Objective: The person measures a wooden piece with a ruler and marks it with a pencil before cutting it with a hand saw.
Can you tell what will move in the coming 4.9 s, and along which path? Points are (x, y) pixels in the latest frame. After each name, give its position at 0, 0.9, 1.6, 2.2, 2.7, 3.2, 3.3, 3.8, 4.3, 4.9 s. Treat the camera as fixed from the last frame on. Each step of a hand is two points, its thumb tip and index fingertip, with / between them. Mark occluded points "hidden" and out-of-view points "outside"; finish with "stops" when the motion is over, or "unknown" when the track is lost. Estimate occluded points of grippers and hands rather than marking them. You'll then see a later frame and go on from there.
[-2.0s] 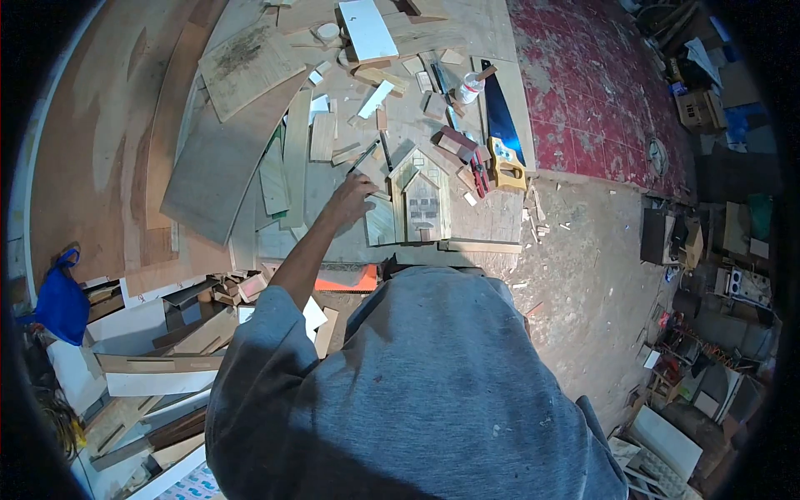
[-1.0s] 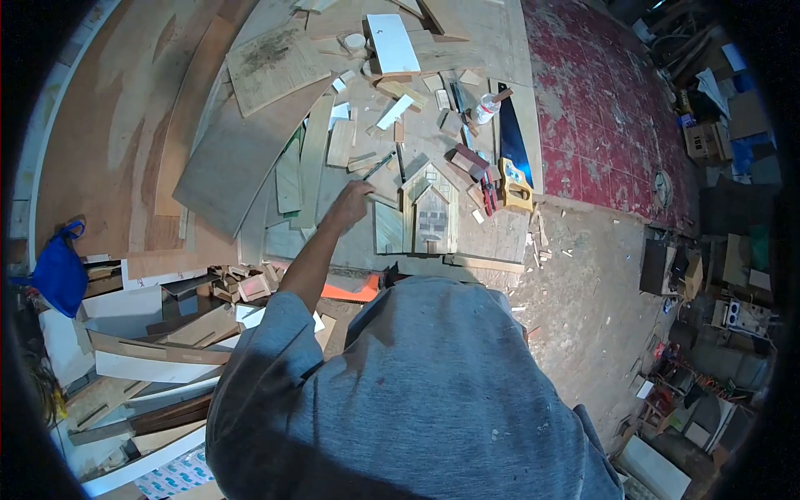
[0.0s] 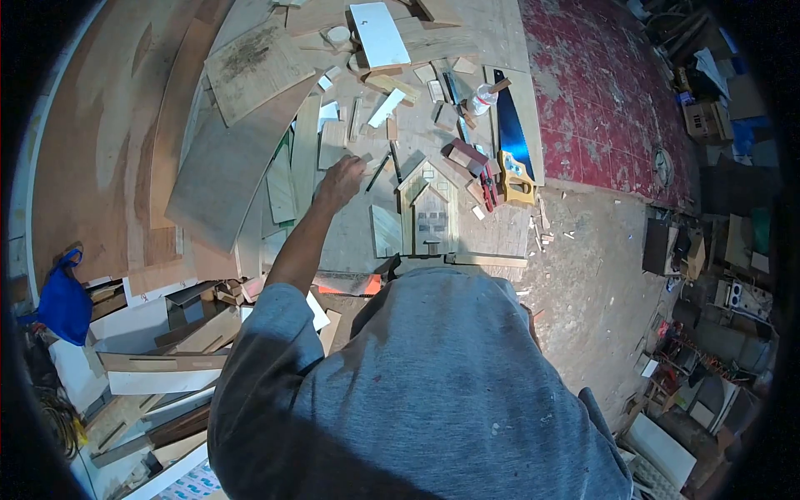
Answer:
small rectangular wood block: (360, 162) (355, 174) (355, 174) (355, 174) (355, 174) (355, 174) (355, 174) (355, 174) (355, 174) (356, 197)
left hand: (357, 175)/(360, 172) (376, 202)/(384, 202) (376, 217)/(374, 198) (377, 217)/(380, 204) (377, 218)/(382, 204) (376, 219)/(364, 207) (376, 224)/(363, 215) (376, 226)/(365, 203) (357, 206)/(354, 193) (342, 201)/(343, 193)
right hand: (512, 310)/(514, 306) (510, 313)/(512, 310) (511, 311)/(513, 309) (512, 302)/(514, 301) (411, 243)/(405, 225) (400, 240)/(388, 215) (399, 240)/(387, 217) (394, 235)/(393, 221) (398, 233)/(396, 222) (386, 207)/(377, 188)

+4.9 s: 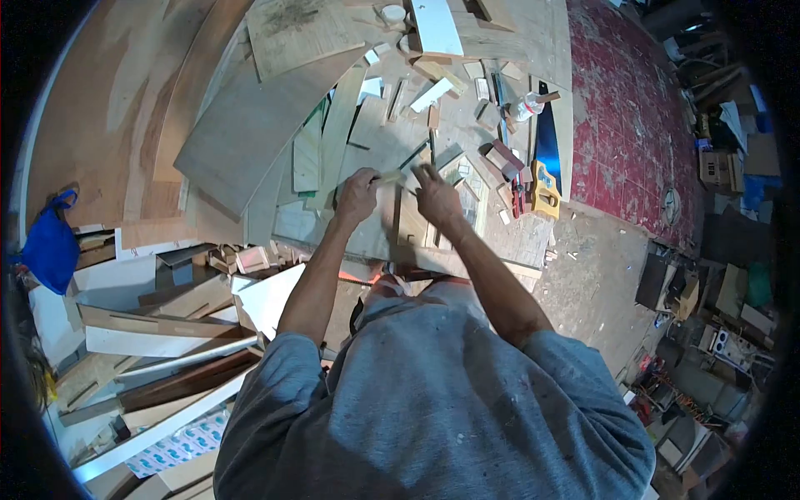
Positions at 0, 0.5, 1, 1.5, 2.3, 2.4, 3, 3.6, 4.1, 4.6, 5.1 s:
small rectangular wood block: (388, 179) (410, 196) (412, 201) (415, 209) (415, 215) (415, 215) (414, 214) (412, 219) (410, 230) (412, 212) (414, 200)
left hand: (374, 180)/(376, 171) (399, 201)/(397, 194) (402, 201)/(400, 199) (400, 210)/(398, 211) (394, 220)/(394, 215) (395, 221)/(395, 215) (398, 223)/(398, 216) (396, 225)/(399, 219) (395, 239)/(398, 233) (398, 224)/(402, 213) (400, 212)/(399, 206)
right hand: (420, 193)/(414, 173) (419, 204)/(418, 199) (425, 205)/(422, 202) (430, 215)/(428, 209) (437, 218)/(432, 211) (435, 221)/(427, 215) (428, 219)/(423, 218) (430, 226)/(420, 223) (432, 237)/(419, 232) (428, 223)/(421, 217) (431, 207)/(430, 205)

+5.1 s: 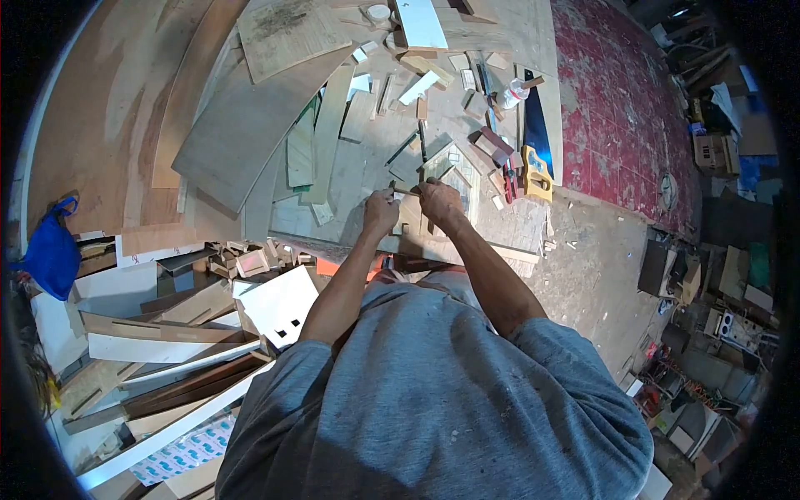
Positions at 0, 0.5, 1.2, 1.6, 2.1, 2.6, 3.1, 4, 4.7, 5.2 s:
angled plywood panel: (408, 210) (408, 210) (408, 210) (408, 210) (408, 210) (408, 210) (408, 210) (409, 208) (347, 233) (285, 278)
small rectangular wood block: (406, 190) (410, 184) (442, 168) (503, 219) (497, 207) stops
left hand: (393, 201)/(392, 196) (396, 203)/(392, 190) (364, 212)/(364, 203) (373, 248)/(370, 236) (394, 236)/(376, 216) (419, 242)/(401, 223) (405, 238)/(399, 225) (413, 230)/(388, 224) (335, 251)/(328, 244) (279, 285)/(262, 275)
right hand: (423, 195)/(423, 193) (420, 189)/(420, 189) (447, 179)/(446, 177) (507, 226)/(506, 224) (506, 266)/(505, 254) (518, 251)/(516, 243) (523, 248)/(517, 232) (520, 151)/(523, 146) (492, 160)/(490, 153) (307, 190)/(290, 182)

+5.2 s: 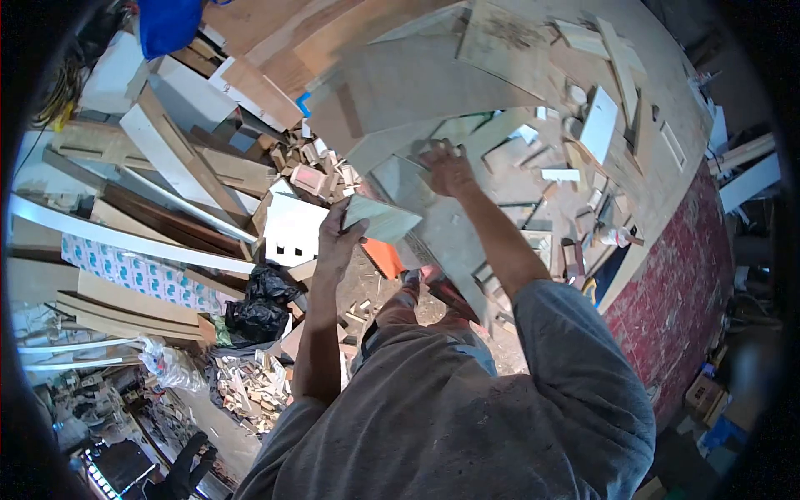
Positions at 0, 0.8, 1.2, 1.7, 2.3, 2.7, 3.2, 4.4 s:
angled plywood panel: (380, 220) (355, 204) (435, 216) (533, 290) (556, 362) (548, 373) (533, 359) (531, 368)
green plastic ruler: (469, 120) (461, 150) (519, 293) (513, 354) (533, 345) (530, 351) (520, 339) (508, 353)
left hand: (364, 220)/(354, 200) (342, 200)/(336, 182) (428, 197)/(436, 176) (536, 282)/(553, 260) (568, 359)/(582, 339) (564, 369)/(577, 350) (551, 353)/(562, 335) (547, 361)/(560, 342)
right hand: (433, 172)/(427, 155) (447, 186)/(440, 176) (568, 256)/(573, 241) (529, 373)/(541, 357) (544, 393)/(566, 382) (543, 402)/(564, 393) (503, 410)/(545, 399) (517, 407)/(537, 389)

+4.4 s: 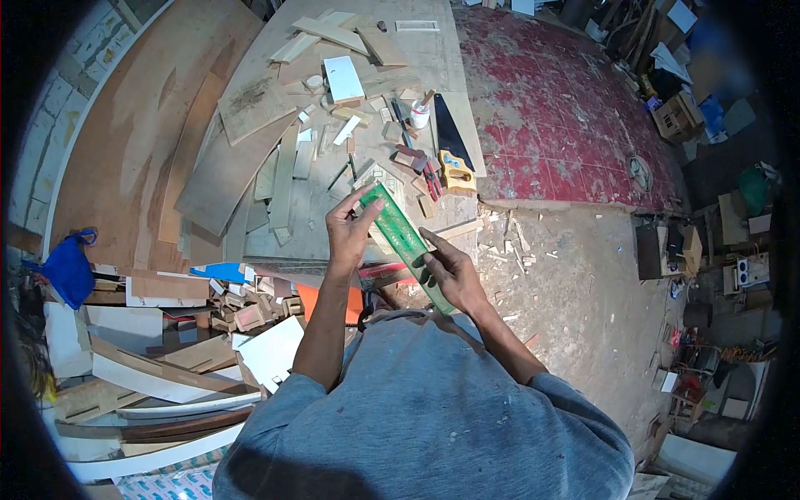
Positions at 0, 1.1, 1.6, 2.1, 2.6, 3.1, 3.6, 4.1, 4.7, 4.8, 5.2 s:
angled plywood panel: (386, 222) (380, 225) (351, 225) (330, 204) (253, 220) (219, 243) (222, 232) (257, 180) (280, 179) stops
green plastic ruler: (408, 247) (405, 249) (378, 246) (357, 227) (277, 229) (246, 247) (249, 233) (285, 194) (312, 197) (314, 198) (318, 199)
dark pencil: (352, 167) (352, 167) (352, 167) (352, 167) (352, 167) (351, 162) (349, 144) (275, 151) (303, 151) (311, 162) (339, 184)
left hand: (380, 203)/(375, 185) (376, 202)/(366, 195) (346, 204)/(343, 191) (334, 192)/(333, 188) (261, 210)/(258, 207) (229, 236)/(222, 234) (231, 223)/(227, 221) (270, 176)/(265, 170) (296, 174)/(290, 168) stops
right hand: (426, 258)/(422, 231) (423, 259)/(417, 232) (413, 235)/(409, 221) (351, 211)/(352, 212) (357, 199)/(359, 198) (346, 161)/(351, 159) (341, 149)/(347, 149) (278, 153)/(271, 146) (308, 160)/(299, 153) (314, 167)/(305, 159) (344, 189)/(331, 180)

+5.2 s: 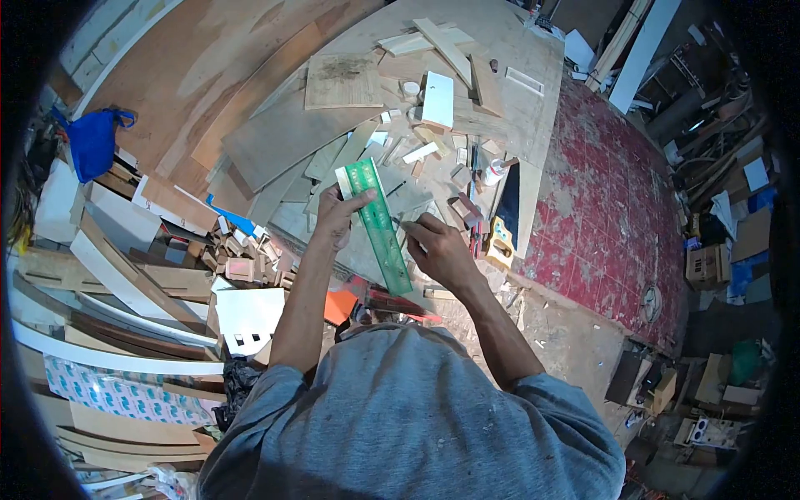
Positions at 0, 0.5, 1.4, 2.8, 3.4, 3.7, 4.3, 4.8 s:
angled plywood panel: (354, 190) (380, 189) (398, 185) (394, 196) (388, 209) (371, 219) (365, 250) (377, 243)
green plastic ruler: (379, 226) (401, 231) (414, 230) (410, 240) (465, 206) (517, 251) (506, 282) (510, 276)
dark pencil: (408, 225) (448, 253) (458, 220) (452, 220) hidden hidden hidden hidden
left hand: (375, 194)/(369, 184) (396, 195)/(391, 187) (417, 193)/(415, 183) (411, 202)/(410, 191) (371, 193)/(378, 193) (357, 217)/(352, 215) (357, 267)/(348, 274) (371, 268)/(370, 245)
right hand: (411, 235)/(404, 221) (453, 262)/(447, 251) (452, 225)/(453, 227) (442, 217)/(439, 206) (466, 246)/(459, 244) (510, 279)/(505, 275) (496, 308)/(493, 306) (503, 300)/(499, 298)

